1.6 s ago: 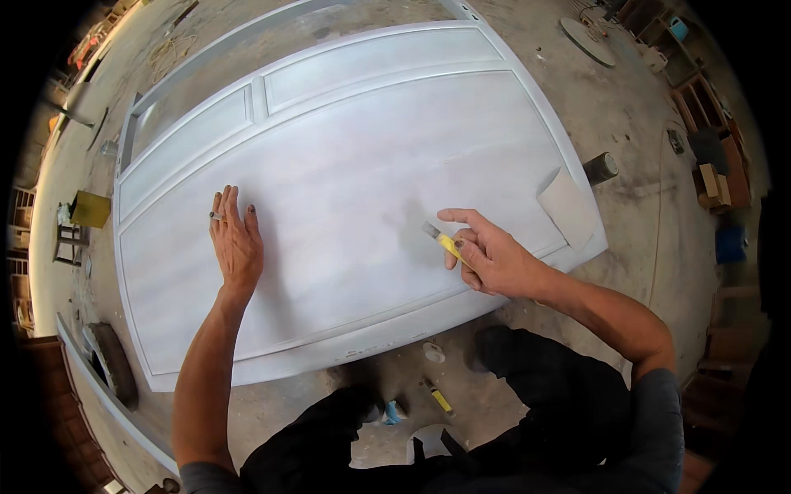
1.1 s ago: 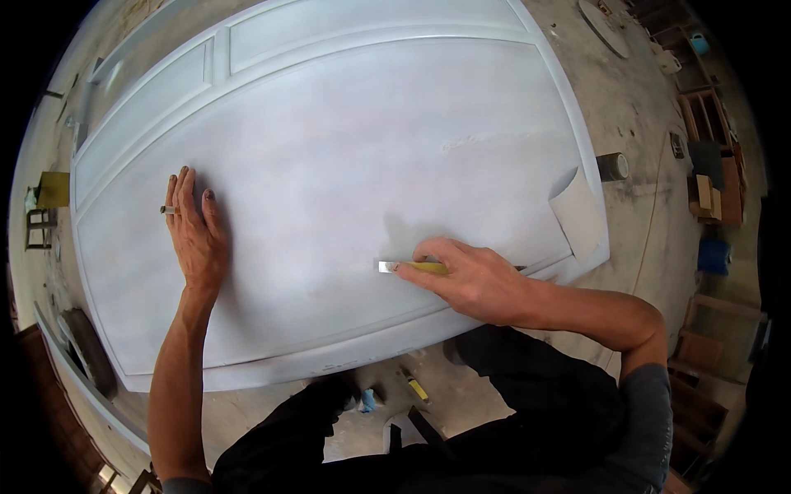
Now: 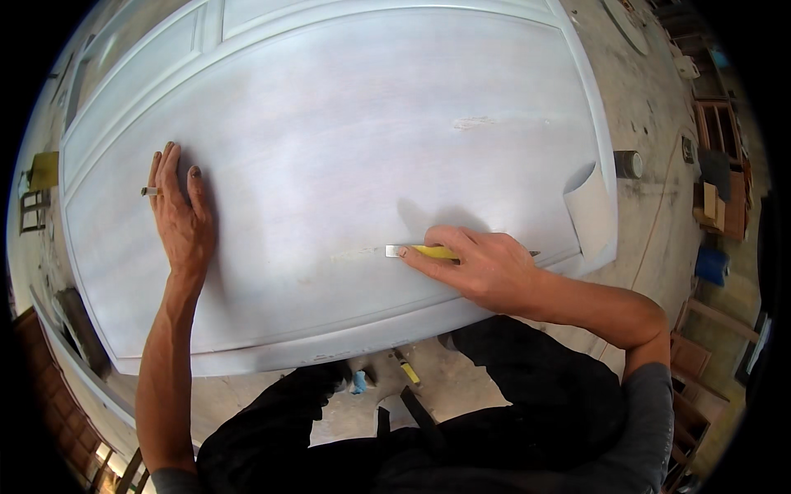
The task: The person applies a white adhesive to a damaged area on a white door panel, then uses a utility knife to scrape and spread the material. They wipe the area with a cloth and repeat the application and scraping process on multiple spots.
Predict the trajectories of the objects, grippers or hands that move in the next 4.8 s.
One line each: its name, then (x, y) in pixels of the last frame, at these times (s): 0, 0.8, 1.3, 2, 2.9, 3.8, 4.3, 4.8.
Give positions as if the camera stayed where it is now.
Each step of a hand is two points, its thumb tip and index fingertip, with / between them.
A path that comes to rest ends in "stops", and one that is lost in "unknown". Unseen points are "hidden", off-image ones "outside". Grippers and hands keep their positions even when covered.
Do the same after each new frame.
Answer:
yellow utility knife: (442, 253) (438, 254) (427, 253) (415, 254) (409, 256) (403, 255) (401, 255) (415, 261)
right hand: (450, 267)/(409, 249) (443, 266)/(402, 251) (433, 265)/(400, 249) (429, 265)/(397, 249) (424, 266)/(385, 254) (412, 266)/(382, 251) (413, 266)/(377, 252) (416, 271)/(381, 257)

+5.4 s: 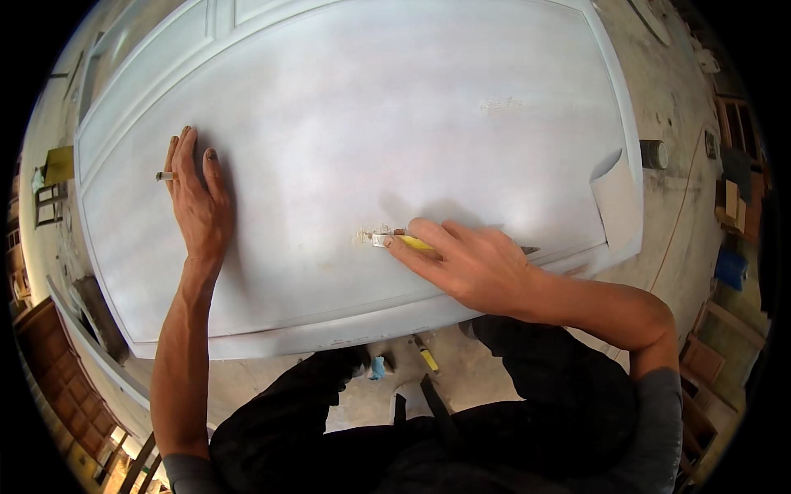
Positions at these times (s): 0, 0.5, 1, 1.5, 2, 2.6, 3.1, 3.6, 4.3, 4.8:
yellow utility knife: (425, 245) (431, 248) (415, 247) (396, 246) (412, 243) (408, 244) (434, 242) (454, 248) (448, 239) (423, 240)
right hand: (438, 258)/(405, 241) (435, 260)/(401, 245) (425, 260)/(390, 244) (415, 258)/(377, 243) (429, 256)/(394, 240) (425, 256)/(390, 240) (450, 258)/(413, 238) (457, 262)/(421, 239) (455, 259)/(426, 234) (442, 260)/(410, 235)

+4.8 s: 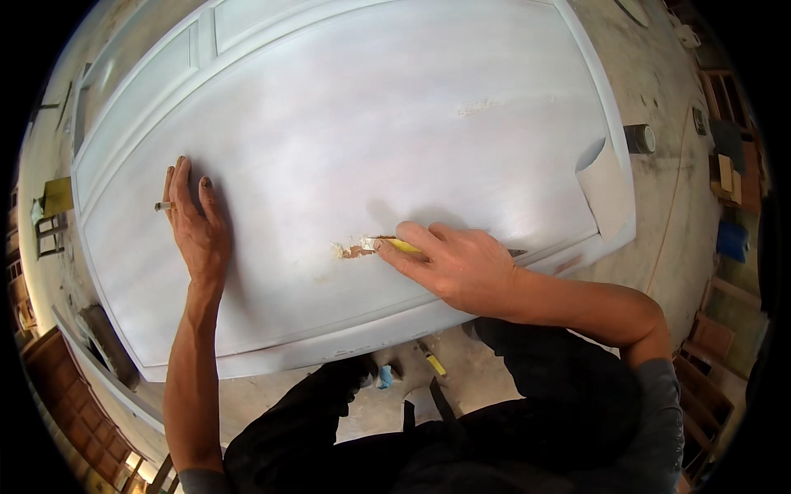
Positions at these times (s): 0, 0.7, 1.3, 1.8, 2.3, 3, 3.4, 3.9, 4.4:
yellow utility knife: (414, 247) (406, 253) (394, 256) (381, 257) (494, 210) (619, 235) (494, 406) (455, 424) (484, 377)
cigarette: (163, 206) (165, 207) (163, 208) (162, 208) (161, 202) outside outside outside outside
blue-backed white sandpaper: (606, 188) (606, 188) (606, 188) (606, 188) (606, 188) (608, 206) (445, 414) (398, 420) (431, 396)
right hand: (435, 264)/(401, 243) (420, 266)/(383, 249) (407, 265)/(379, 252) (399, 269)/(371, 253) (494, 234)/(507, 193) (602, 247)/(616, 219) (475, 419)/(465, 408) (439, 437)/(437, 419) (457, 394)/(449, 376)

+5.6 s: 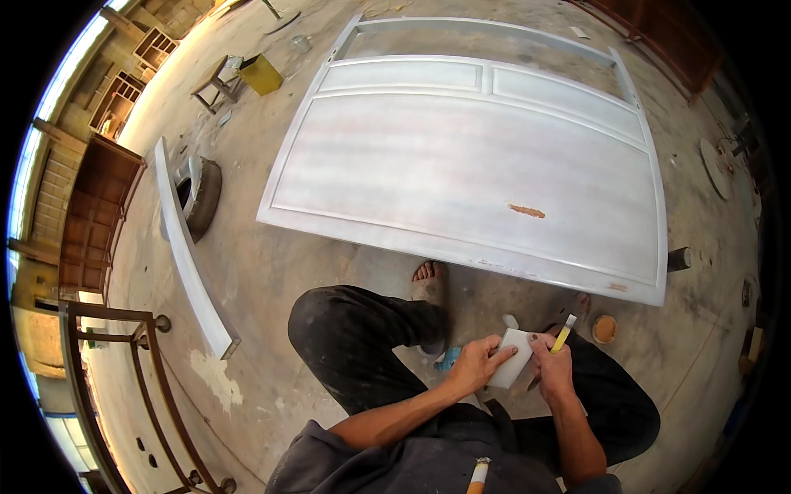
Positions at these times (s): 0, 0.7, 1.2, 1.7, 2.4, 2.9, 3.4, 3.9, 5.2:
yellow utility knife: (559, 342) (529, 357) (544, 380) (525, 387) (511, 378) (498, 408) (484, 433) (480, 438) (536, 369)
blue-backed white sandpaper: (510, 358) (498, 339) (483, 328) (471, 323) (478, 329) (470, 377) (453, 400) (441, 405) (450, 352)
left hand: (511, 351)/(506, 353) (493, 341)/(493, 346) (490, 328)/(490, 329) (473, 317)/(478, 318) (481, 329)/(482, 327) (479, 390)/(476, 389) (459, 416)/(456, 417) (448, 422)/(445, 423) (441, 357)/(465, 343)
right hand: (533, 337)/(525, 340) (506, 353)/(504, 370) (544, 360)/(522, 369) (526, 394)/(524, 376) (515, 388)/(506, 381) (505, 413)/(496, 417) (491, 441)/(483, 444) (488, 445)/(479, 446) (527, 374)/(526, 382)

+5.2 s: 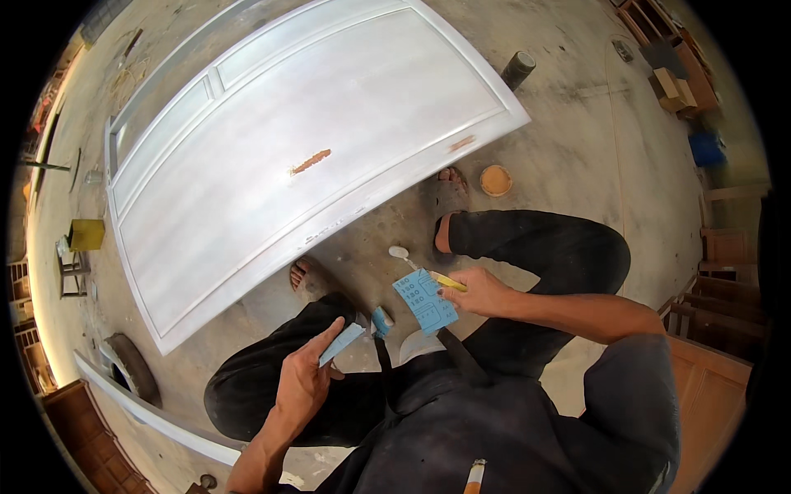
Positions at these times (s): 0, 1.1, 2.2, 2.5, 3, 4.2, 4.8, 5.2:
yellow utility knife: (446, 280) (390, 215) (432, 227) (431, 230) hidden hidden hidden hidden
blue-backed white sandpaper: (341, 343) (375, 263) (295, 207) (319, 195) (302, 198) (307, 190) stops
blue-backed sandpaper offcut: (425, 300) (462, 272) stops
left hand: (337, 354)/(347, 325) (322, 243)/(349, 223) (305, 227)/(303, 180) (326, 213)/(329, 170) (315, 212)/(311, 171) (329, 196)/(315, 167) (333, 198)/(320, 171) (322, 200)/(309, 175)
right hand: (440, 292)/(449, 296) (392, 236)/(401, 240) (433, 226)/(422, 216) (432, 224)/(420, 214) (427, 223)/(416, 205) stops

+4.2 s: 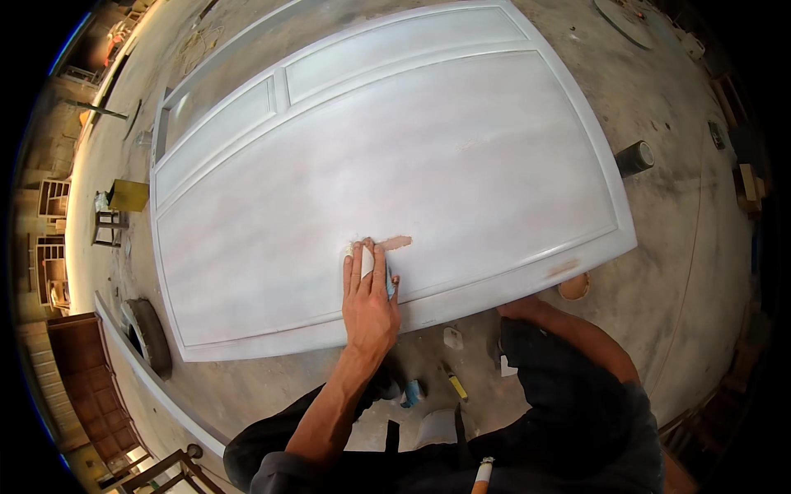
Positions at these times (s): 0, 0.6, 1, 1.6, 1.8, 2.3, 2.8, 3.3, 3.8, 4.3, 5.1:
yellow utility knife: hidden hidden hidden hidden hidden hidden hidden (649, 303) (611, 160) (558, 153) (573, 141)
blue-backed white sandpaper: (372, 267) (383, 268) (377, 268) (404, 262) (402, 264) (349, 272) (403, 175) (339, 112) stops
left hand: (396, 279)/(387, 243) (400, 280)/(393, 247) (388, 281)/(379, 249) (412, 277)/(405, 242) (416, 277)/(406, 244) (361, 283)/(351, 252) (401, 195)/(418, 156) (352, 124)/(350, 98) (346, 130)/(348, 104) stops
right hand: (489, 299)/(483, 281) (492, 299)/(485, 283) (494, 298)/(488, 281) (492, 296)/(487, 279) (491, 297)/(485, 278) (495, 294)/(490, 278) (478, 303)/(475, 286) (642, 292)/(640, 284) (606, 161)/(604, 136) (563, 163)/(567, 129) (575, 160)/(572, 130)

